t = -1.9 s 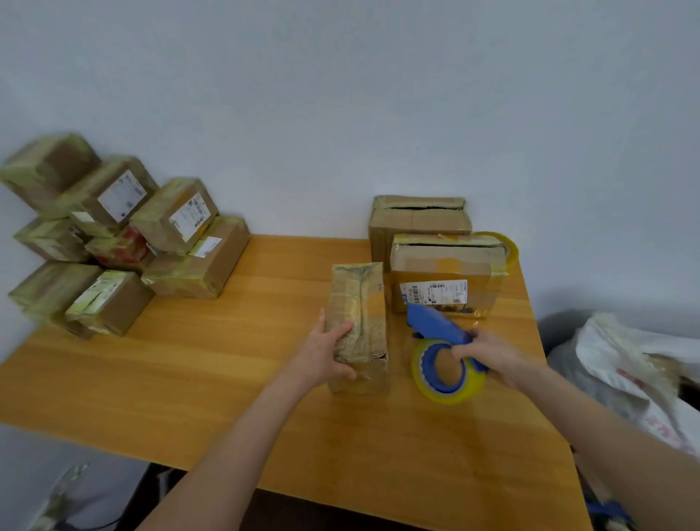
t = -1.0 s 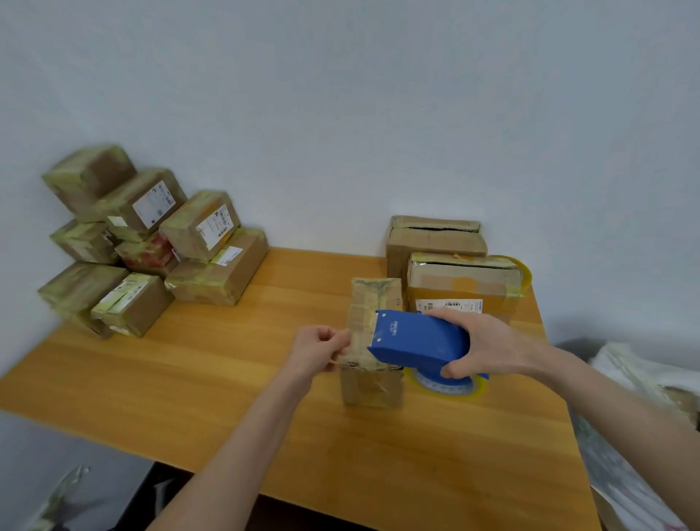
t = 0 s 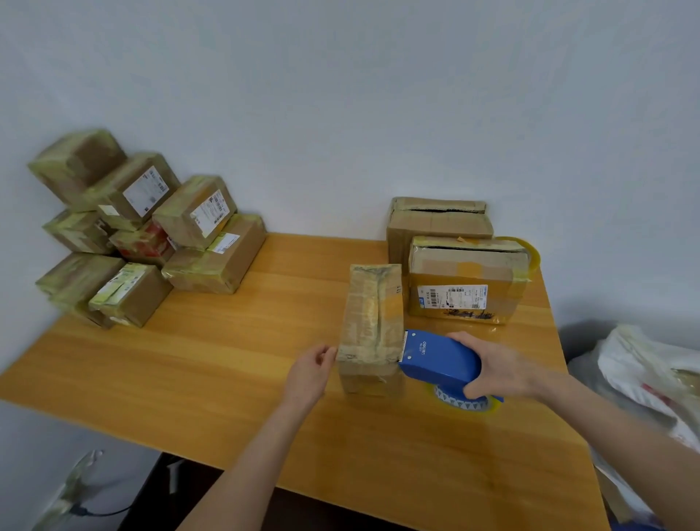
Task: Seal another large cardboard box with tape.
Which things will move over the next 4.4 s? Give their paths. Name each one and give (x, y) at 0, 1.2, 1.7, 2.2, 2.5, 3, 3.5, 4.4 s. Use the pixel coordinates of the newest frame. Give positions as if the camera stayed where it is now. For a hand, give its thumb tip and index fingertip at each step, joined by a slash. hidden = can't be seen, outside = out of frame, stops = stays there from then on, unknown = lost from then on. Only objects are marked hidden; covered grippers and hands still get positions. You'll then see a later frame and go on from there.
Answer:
blue tape dispenser with yellow roll: (448, 368) (467, 383) (452, 376) (456, 380) (463, 390) (470, 376) stops
left hand: (333, 345)/(337, 352) (380, 391)/(382, 346) (377, 390)/(388, 339) (382, 391)/(390, 337) (376, 373)/(367, 324) (372, 386)/(365, 332) (352, 355)/(345, 344) (347, 365)/(347, 355)
right hand: (461, 393)/(440, 340) (479, 402)/(461, 353) (454, 392)/(440, 355) (446, 373)/(457, 365) (447, 357)/(476, 335) (379, 385)/(374, 342) (400, 358)/(410, 333) (395, 368)/(405, 334)

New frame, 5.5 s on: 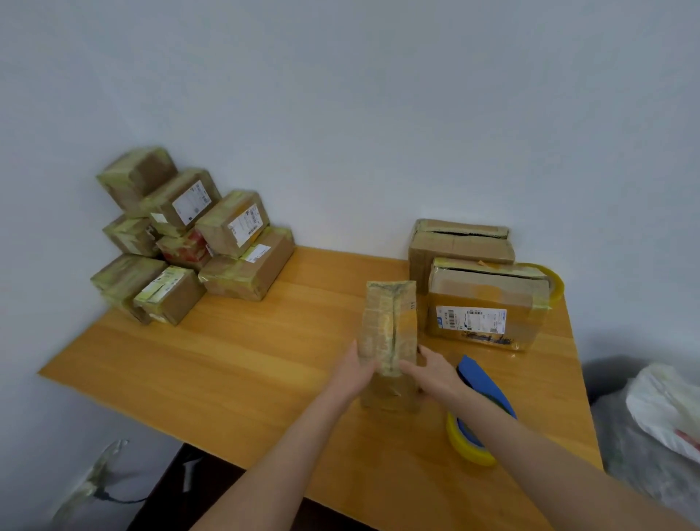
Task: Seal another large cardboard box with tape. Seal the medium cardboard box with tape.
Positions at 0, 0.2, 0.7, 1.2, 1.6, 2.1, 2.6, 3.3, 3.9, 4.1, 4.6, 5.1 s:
narrow taped cardboard box: (389, 339) (367, 311) (300, 248) (287, 260) (216, 304) (193, 318) (178, 315) stops
labelled cardboard box with orange tape patches: (486, 304) (486, 304) (486, 304) (486, 304) (486, 304) (486, 304) (486, 304) (481, 305) (379, 338) (387, 346) stops
left hand: (378, 354)/(362, 336) (348, 330)/(337, 310) (263, 253)/(258, 251) (235, 260)/(235, 244) (152, 288)/(149, 286) (146, 284)/(152, 270) (296, 294)/(302, 280) (453, 301)/(429, 275) (349, 308)/(322, 290) (354, 328)/(328, 294) (354, 326)/(342, 301) (356, 325)/(336, 302)
right hand: (395, 360)/(412, 344) (377, 334)/(389, 314) (294, 263)/(304, 251) (261, 260)/(270, 263) (185, 304)/(190, 309) (171, 304)/(194, 300) (315, 301)/(329, 295) (511, 302)/(541, 297) (413, 316)/(439, 304) (416, 336)/(434, 311) (427, 326)/(427, 315) (489, 416)/(509, 423)

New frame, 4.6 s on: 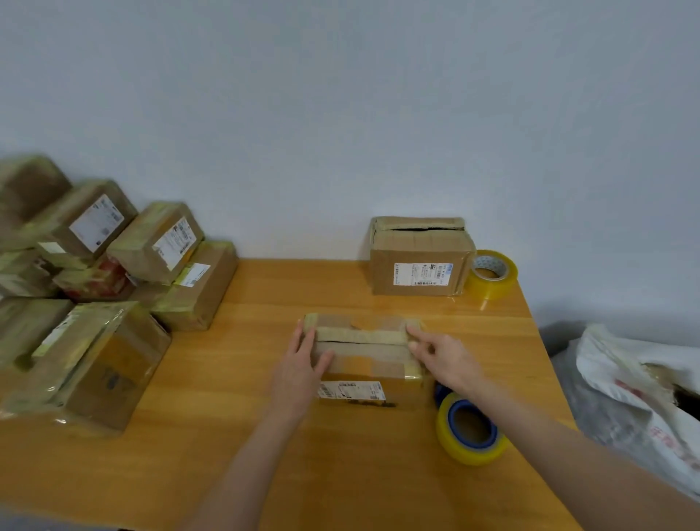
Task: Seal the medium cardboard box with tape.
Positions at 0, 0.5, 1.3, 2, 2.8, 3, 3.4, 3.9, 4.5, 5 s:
blue tape dispenser with yellow roll: (469, 420) (475, 413) (412, 330) (404, 328) (406, 335) (405, 337) (406, 339) (403, 341) (433, 343) (429, 342)
labelled cardboard box with orange tape patches: (363, 359) (363, 360) (398, 381) (393, 384) (393, 384) (393, 384) (402, 386) (401, 386) (401, 384) (395, 384)
left hand: (331, 348)/(311, 321) (331, 346)/(303, 322) (359, 367)/(337, 331) (353, 318)/(357, 330) (306, 341)/(309, 355) (322, 349)/(321, 359) (367, 368)/(343, 321) (374, 390)/(355, 333) (381, 392)/(366, 335) (384, 392)/(364, 333)
right hand: (410, 336)/(406, 323) (478, 414)/(500, 419) (406, 342)/(413, 307) (404, 345)/(409, 307) (398, 348)/(403, 307) (394, 349)/(400, 306) (393, 349)/(401, 307) (389, 352)/(394, 307) (418, 348)/(419, 308) (411, 347)/(413, 305)

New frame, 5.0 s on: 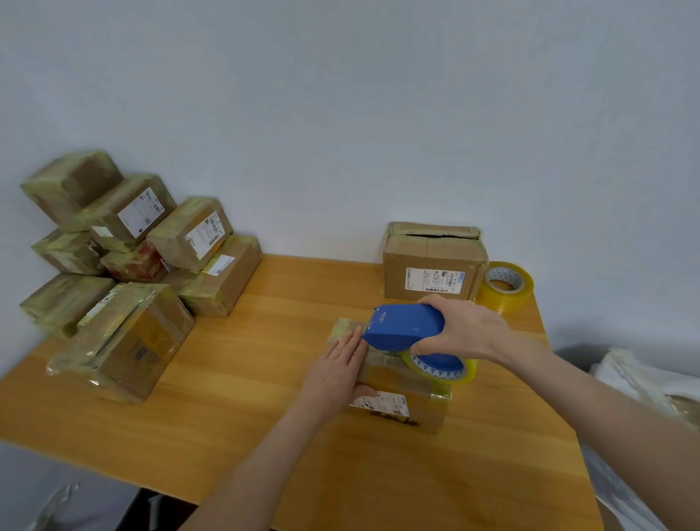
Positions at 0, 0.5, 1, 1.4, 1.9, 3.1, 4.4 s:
blue tape dispenser with yellow roll: (418, 338) (431, 344) (440, 349) (419, 344) (424, 347) (470, 365) (504, 396)
labelled cardboard box with orange tape patches: (389, 380) (391, 380) (389, 379) (372, 373) (369, 371) (368, 363) (371, 363)
left hand: (380, 388)/(366, 330) (378, 390)/(367, 332) (375, 391)/(366, 334) (364, 385)/(352, 322) (375, 386)/(364, 326) (388, 389)/(383, 331) (426, 405)/(416, 338)
right hand: (406, 344)/(413, 305) (426, 355)/(420, 311) (435, 354)/(428, 315) (402, 348)/(418, 317) (416, 356)/(419, 322) (465, 377)/(463, 341) (516, 422)/(499, 368)

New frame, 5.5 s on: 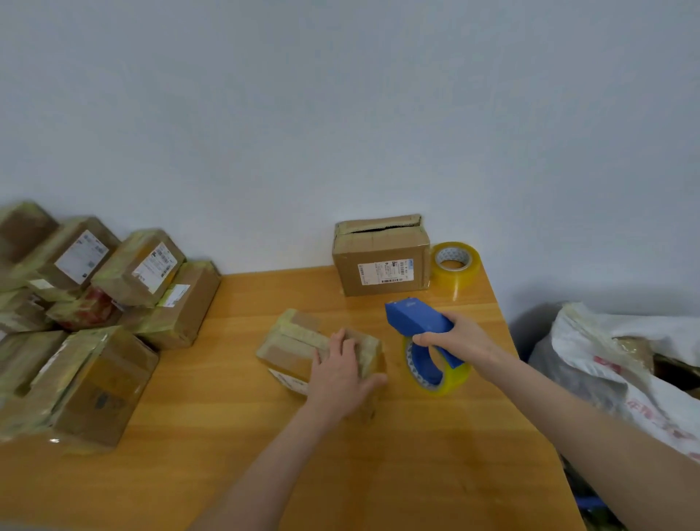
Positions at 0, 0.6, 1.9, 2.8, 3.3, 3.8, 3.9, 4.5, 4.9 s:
blue tape dispenser with yellow roll: (427, 340) (410, 331) (411, 290) (400, 303) (390, 335) (395, 334) (396, 334) (443, 337) (457, 348)
labelled cardboard box with orange tape patches: (320, 359) (331, 350) (363, 329) stops
left hand: (382, 372)/(353, 333) (355, 389)/(360, 345) (367, 368)/(363, 316) (322, 312)/(340, 317) (342, 318)/(345, 327) (348, 338)/(336, 328) (349, 337)/(336, 332) (294, 343)/(296, 348) (312, 352)/(315, 359)
right hand: (411, 340)/(425, 323) (398, 336)/(413, 313) (410, 301)/(418, 280) (418, 320)/(402, 285) (402, 352)/(383, 302) (405, 354)/(388, 305) (406, 355)/(389, 305) (454, 356)/(434, 307) (470, 364)/(445, 318)

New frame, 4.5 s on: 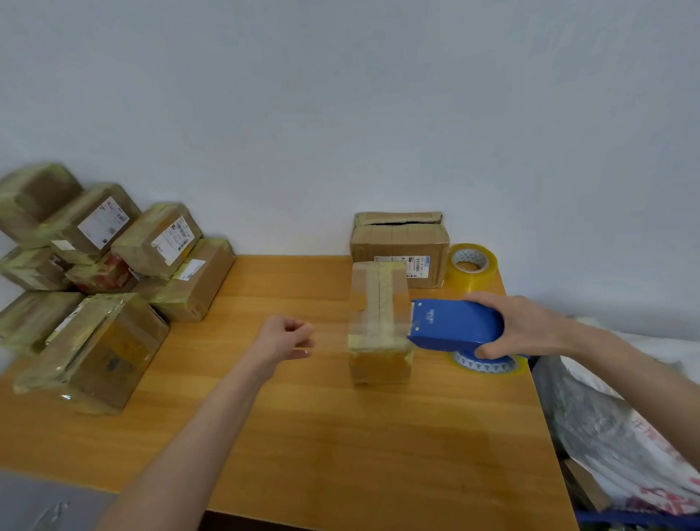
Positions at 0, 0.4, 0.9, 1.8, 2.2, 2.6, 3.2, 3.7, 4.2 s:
blue tape dispenser with yellow roll: (465, 333) (476, 346) (442, 353) (471, 357) (453, 361) (474, 356) (438, 377) (445, 373) (445, 373)
left hand: (310, 325)/(310, 330) (325, 336)/(328, 343) (327, 336)/(325, 341) (373, 370)/(391, 325) (381, 372)/(396, 324) (379, 373)/(395, 326) (391, 372)/(397, 327) (355, 335)/(337, 317) (349, 347)/(346, 337)
right hand: (470, 354)/(454, 304) (484, 364)/(463, 316) (449, 375)/(436, 329) (475, 379)/(464, 330) (450, 378)/(437, 340) (460, 367)/(458, 339) (442, 350)/(444, 370) (384, 331)/(411, 318) (393, 349)/(407, 311)

